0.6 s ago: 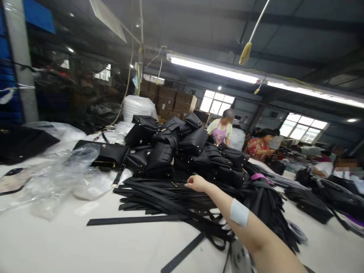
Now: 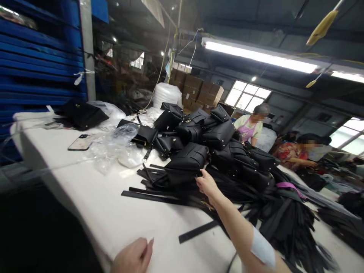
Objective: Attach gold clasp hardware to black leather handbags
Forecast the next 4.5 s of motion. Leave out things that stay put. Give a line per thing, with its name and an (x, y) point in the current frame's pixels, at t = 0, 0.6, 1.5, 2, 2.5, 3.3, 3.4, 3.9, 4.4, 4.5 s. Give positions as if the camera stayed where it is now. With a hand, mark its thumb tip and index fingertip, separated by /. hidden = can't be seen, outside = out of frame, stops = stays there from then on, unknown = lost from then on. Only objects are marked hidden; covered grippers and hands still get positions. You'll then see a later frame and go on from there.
black leather handbag with gold clasp: (186, 164) (197, 217) (182, 217) (191, 215) (181, 224) (180, 226) (180, 226) (180, 226) (179, 231) (179, 233)
right hand: (195, 179)/(194, 175) (210, 227)/(220, 216) (198, 222)/(203, 220) (198, 226)/(197, 232) (200, 230)/(195, 236) (202, 232)/(194, 233) stops

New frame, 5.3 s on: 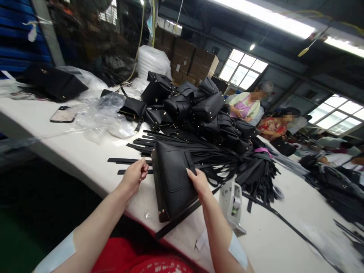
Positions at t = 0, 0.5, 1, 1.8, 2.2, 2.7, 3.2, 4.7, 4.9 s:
black leather handbag with gold clasp: (173, 180) (161, 198) (165, 204) (169, 202) (166, 209) (166, 212) (167, 211) (168, 216) (167, 216)
left hand: (147, 158)/(144, 168) (119, 170)/(121, 183) (140, 182)/(145, 184) (153, 190)/(160, 185) (164, 183)/(168, 181) (176, 185)/(175, 184) (176, 186)/(172, 190) (174, 186)/(174, 193) (170, 192)/(174, 195)
right hand: (186, 168)/(185, 173) (172, 221)/(171, 191) (182, 199)/(189, 176) (178, 186)/(185, 171) (173, 195)/(166, 194) (173, 196)/(167, 198) (174, 196)/(173, 202) (178, 195)/(168, 201) (179, 191)/(179, 207)

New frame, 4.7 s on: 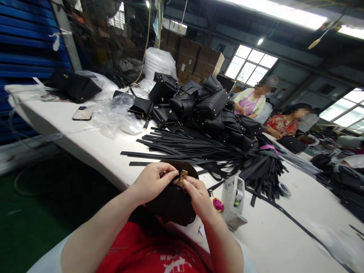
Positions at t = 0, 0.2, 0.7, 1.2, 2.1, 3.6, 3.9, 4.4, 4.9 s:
left hand: (178, 172)/(178, 179) (175, 178)/(179, 181) (173, 186)/(178, 181) (169, 189)/(177, 183) (173, 181)/(178, 178) (170, 181)/(177, 181) (169, 186)/(172, 187) (166, 190)/(169, 192) (170, 184)/(173, 188)
right hand: (182, 181)/(174, 186) (183, 178)/(183, 192) (182, 175)/(184, 190) (179, 175)/(181, 190) (179, 185)/(178, 191) (181, 187)/(177, 189) (179, 188)/(175, 192) (177, 193)/(174, 197) (179, 192)/(175, 193)

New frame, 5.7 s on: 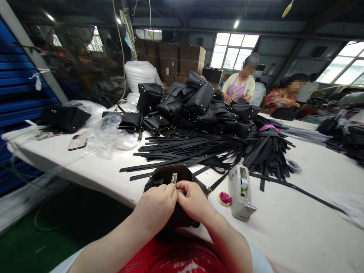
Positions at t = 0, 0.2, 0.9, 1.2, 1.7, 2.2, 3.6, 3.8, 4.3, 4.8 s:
black leather handbag with gold clasp: (175, 201) (176, 201) (171, 207) (169, 211) (168, 209) (168, 212) (170, 206) (170, 206) (174, 202) (171, 204)
left hand: (167, 196)/(172, 194) (168, 196)/(172, 198) (170, 182)/(173, 184) (174, 185)/(175, 183) (172, 190)/(171, 192) (168, 195)/(168, 198) (176, 187)/(173, 191) (177, 185)/(176, 192) (181, 185)/(181, 186) (178, 186)/(177, 187)
right hand: (177, 193)/(174, 198) (178, 193)/(175, 198) (176, 192)/(176, 200) (176, 195)/(174, 203) (177, 198)/(182, 206) (175, 203)/(178, 208) (181, 197)/(184, 204) (183, 197)/(189, 206) (184, 191)/(183, 199) (181, 196)/(185, 203)

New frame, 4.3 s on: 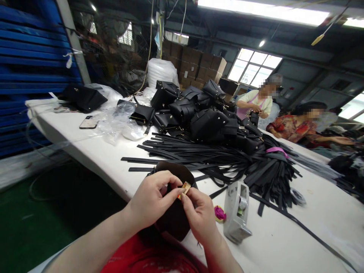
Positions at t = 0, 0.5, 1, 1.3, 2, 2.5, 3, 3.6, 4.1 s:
black leather handbag with gold clasp: (171, 205) (168, 206) (167, 208) (167, 208) (166, 208) (168, 205) (175, 218) (171, 213) (169, 205)
left hand: (182, 188)/(181, 190) (179, 189)/(177, 190) (177, 189)/(174, 195) (173, 190)/(173, 191) (168, 195)/(167, 199) (166, 195)/(168, 197) (170, 207)/(170, 214) (164, 205)/(170, 207) (161, 207)/(170, 196)
right hand: (183, 196)/(180, 204) (179, 200)/(181, 208) (180, 199)/(181, 208) (181, 200)/(182, 209) (175, 203)/(175, 204) (171, 206)/(175, 211) (175, 218)/(178, 225) (178, 201)/(182, 218) (175, 193)/(178, 210)

